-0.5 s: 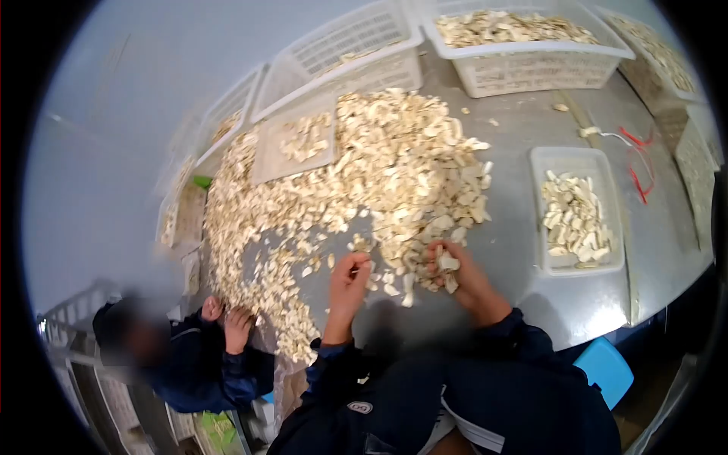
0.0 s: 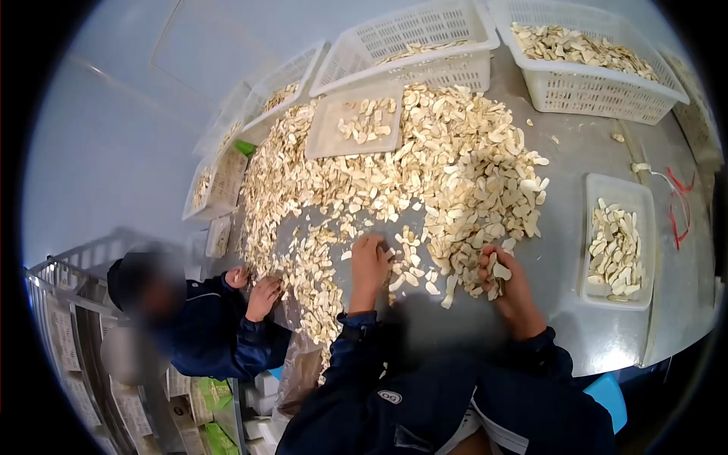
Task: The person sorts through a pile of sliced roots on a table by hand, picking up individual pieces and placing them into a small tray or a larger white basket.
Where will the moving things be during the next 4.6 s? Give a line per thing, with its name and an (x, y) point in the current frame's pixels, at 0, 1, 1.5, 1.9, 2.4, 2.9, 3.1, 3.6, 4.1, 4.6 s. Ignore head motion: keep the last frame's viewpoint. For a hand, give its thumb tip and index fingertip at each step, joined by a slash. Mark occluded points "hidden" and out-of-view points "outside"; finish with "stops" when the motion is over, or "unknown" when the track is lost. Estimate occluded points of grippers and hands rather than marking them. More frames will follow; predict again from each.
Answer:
handful of pale root slices: (496, 275) (493, 276) (479, 286) stops
left hand: (377, 251)/(381, 240) (413, 249)/(415, 237) (421, 250)/(420, 245) (433, 245)/(433, 238) (435, 222)/(432, 210) (414, 249)/(409, 236) (408, 249)/(404, 239) (399, 249)/(402, 239) (427, 223)/(422, 217) (415, 226)/(415, 218)
right hand: (501, 249)/(487, 252) (499, 251)/(487, 253) (483, 258)/(467, 266) (480, 259)/(458, 271) (475, 265)/(460, 274) stops

